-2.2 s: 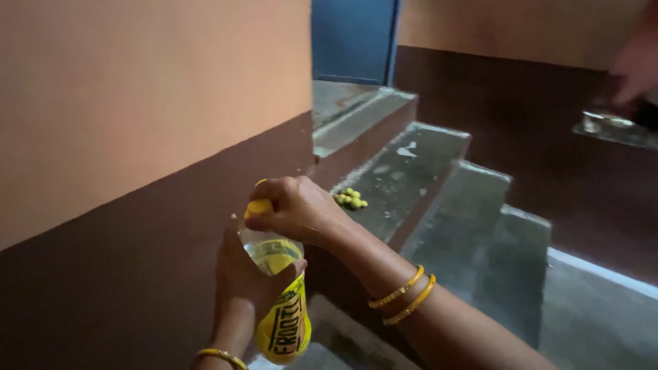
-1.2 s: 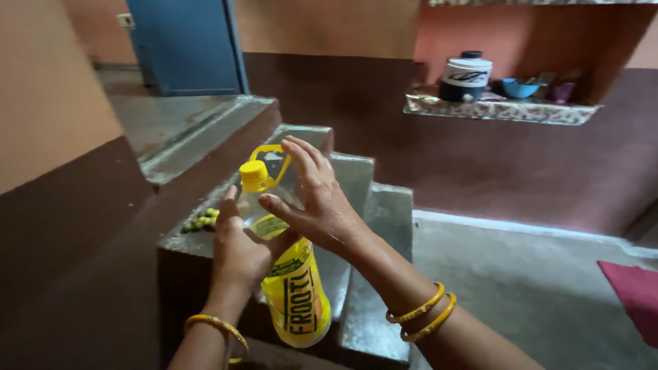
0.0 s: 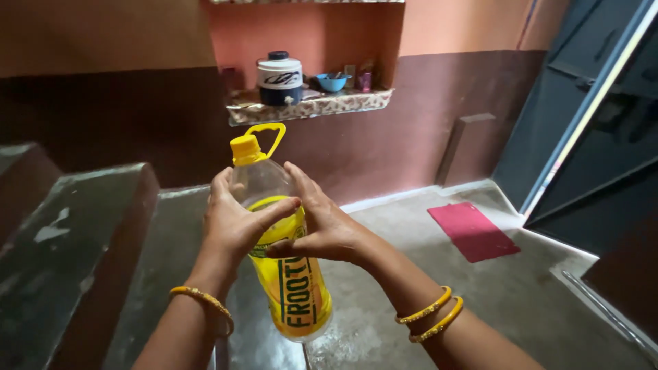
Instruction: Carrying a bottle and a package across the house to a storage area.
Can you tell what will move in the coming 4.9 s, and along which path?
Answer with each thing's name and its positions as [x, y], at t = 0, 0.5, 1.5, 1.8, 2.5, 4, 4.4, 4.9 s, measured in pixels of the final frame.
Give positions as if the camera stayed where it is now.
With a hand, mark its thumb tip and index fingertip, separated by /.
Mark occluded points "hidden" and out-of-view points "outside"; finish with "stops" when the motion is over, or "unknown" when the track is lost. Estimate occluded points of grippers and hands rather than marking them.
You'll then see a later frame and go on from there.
Frooti plastic bottle with yellow cap and label: [281, 245] [315, 190] [377, 117] [372, 100] [368, 72] [365, 59] [357, 58] [349, 58]
left hand: [291, 205]/[227, 169] [327, 159]/[277, 129] [386, 95]/[342, 81] [379, 88]/[344, 75] [373, 60]/[356, 50] [372, 56]/[362, 48] [364, 57]/[350, 49] [355, 58]/[338, 50]
right hand: [273, 255]/[290, 162] [305, 203]/[335, 123] [369, 124]/[391, 74] [364, 105]/[387, 61] [363, 74]/[380, 38] [366, 64]/[375, 38] [357, 64]/[365, 40] [352, 63]/[356, 40]

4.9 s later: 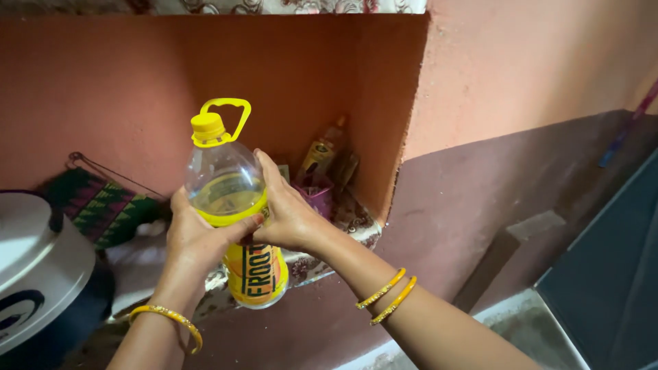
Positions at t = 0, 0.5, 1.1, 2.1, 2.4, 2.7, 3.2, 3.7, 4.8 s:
Frooti plastic bottle with yellow cap and label: [236, 217] [228, 214] [203, 202] [167, 194] [167, 192] [170, 189] [171, 191] [177, 192] [172, 197]
left hand: [259, 220]/[203, 185] [247, 217]/[186, 192] [223, 201]/[170, 183] [188, 199]/[137, 172] [187, 195]/[127, 162] [187, 186]/[122, 154] [187, 182]/[122, 155] [195, 183]/[132, 160] [184, 215]/[188, 221]
right hand: [248, 236]/[261, 150] [244, 229]/[246, 155] [211, 215]/[233, 143] [185, 213]/[203, 142] [186, 211]/[205, 137] [178, 205]/[204, 133] [187, 203]/[198, 135] [185, 201]/[208, 135] [183, 221]/[206, 153]

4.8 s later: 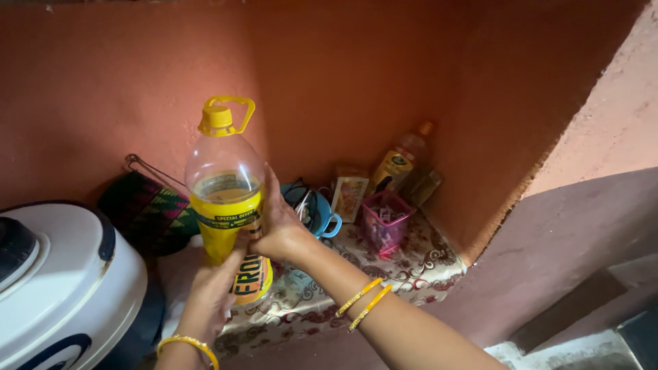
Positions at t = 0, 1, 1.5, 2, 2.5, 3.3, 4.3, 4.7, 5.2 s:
Frooti plastic bottle with yellow cap and label: [231, 214] [244, 220] [247, 219] [209, 220] [221, 214] [232, 206] [233, 209] [242, 214] [230, 208]
left hand: [244, 238]/[246, 238] [260, 241]/[197, 233] [260, 247]/[202, 229] [237, 243]/[192, 231] [240, 242]/[195, 232] [248, 240]/[203, 238] [243, 252]/[217, 247] [252, 249]/[203, 246] [201, 258]/[230, 275]
right hand: [242, 244]/[272, 163] [248, 253]/[293, 170] [251, 263]/[288, 183] [224, 259]/[246, 191] [231, 255]/[256, 192] [241, 242]/[263, 181] [238, 258]/[269, 194] [240, 258]/[274, 188] [227, 244]/[264, 194]

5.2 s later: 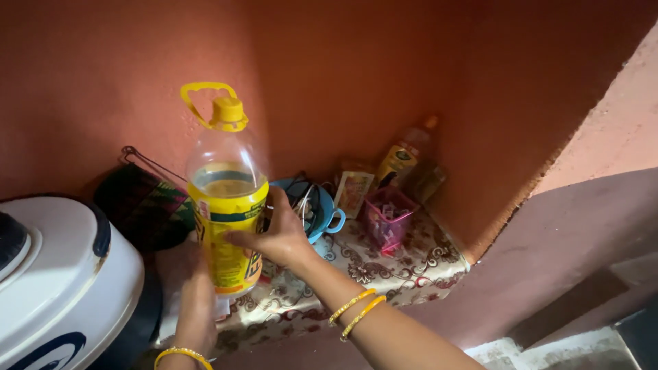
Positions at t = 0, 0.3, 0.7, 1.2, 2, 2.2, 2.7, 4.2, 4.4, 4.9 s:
Frooti plastic bottle with yellow cap and label: [229, 203] [226, 200] [233, 174] [242, 173] [247, 173] [262, 178] [322, 178] [336, 201] [342, 204] [329, 205]
blue plastic bowl with handles holding small items: [305, 209] [305, 209] [305, 209] [305, 209] [305, 209] [305, 209] [315, 227] [279, 225] [287, 225] [259, 231]
left hand: [200, 254]/[229, 271] [205, 265]/[214, 268] [197, 274]/[204, 275] [246, 295]/[232, 274] [256, 294]/[235, 263] [278, 288]/[251, 274] [290, 271]/[259, 238] [281, 263]/[279, 253] [282, 259]/[285, 251] [259, 261]/[260, 251]
right hand: [227, 240]/[265, 190] [216, 246]/[256, 188] [216, 218]/[259, 171] [224, 216]/[262, 174] [231, 220]/[263, 169] [248, 221]/[270, 168] [315, 211]/[323, 174] [327, 236]/[359, 187] [333, 242]/[366, 194] [315, 241]/[346, 196]

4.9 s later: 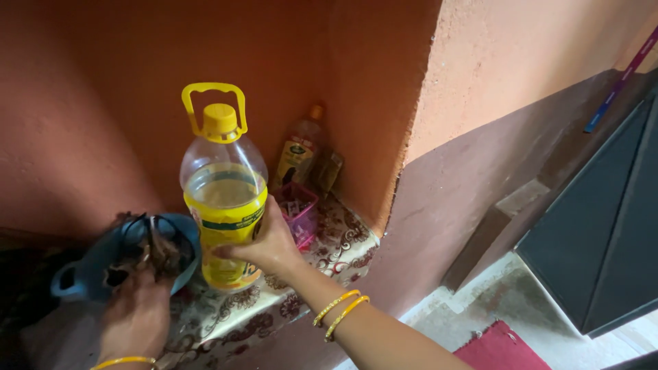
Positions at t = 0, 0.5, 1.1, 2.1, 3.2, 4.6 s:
Frooti plastic bottle with yellow cap and label: [226, 203] [213, 197] [210, 189] [186, 201] [194, 191] [150, 216]
blue plastic bowl with handles holding small items: [141, 258] [124, 268] [105, 263] stops
left hand: [163, 293]/[162, 281] [178, 309]/[147, 279] [188, 301]/[148, 272] [207, 265]/[146, 232] [221, 250]/[156, 222] outside
right hand: [215, 251]/[248, 189] [209, 249]/[246, 191] [217, 253]/[248, 191] [214, 263]/[239, 198] [220, 258]/[251, 200] [177, 369]/[170, 336]

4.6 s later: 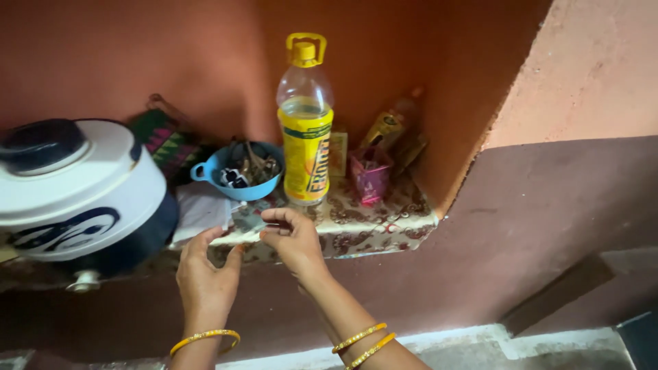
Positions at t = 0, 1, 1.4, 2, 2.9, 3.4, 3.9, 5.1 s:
left hand: [238, 247]/[218, 231] outside outside outside unknown
right hand: [262, 236]/[263, 216] outside outside outside outside unknown

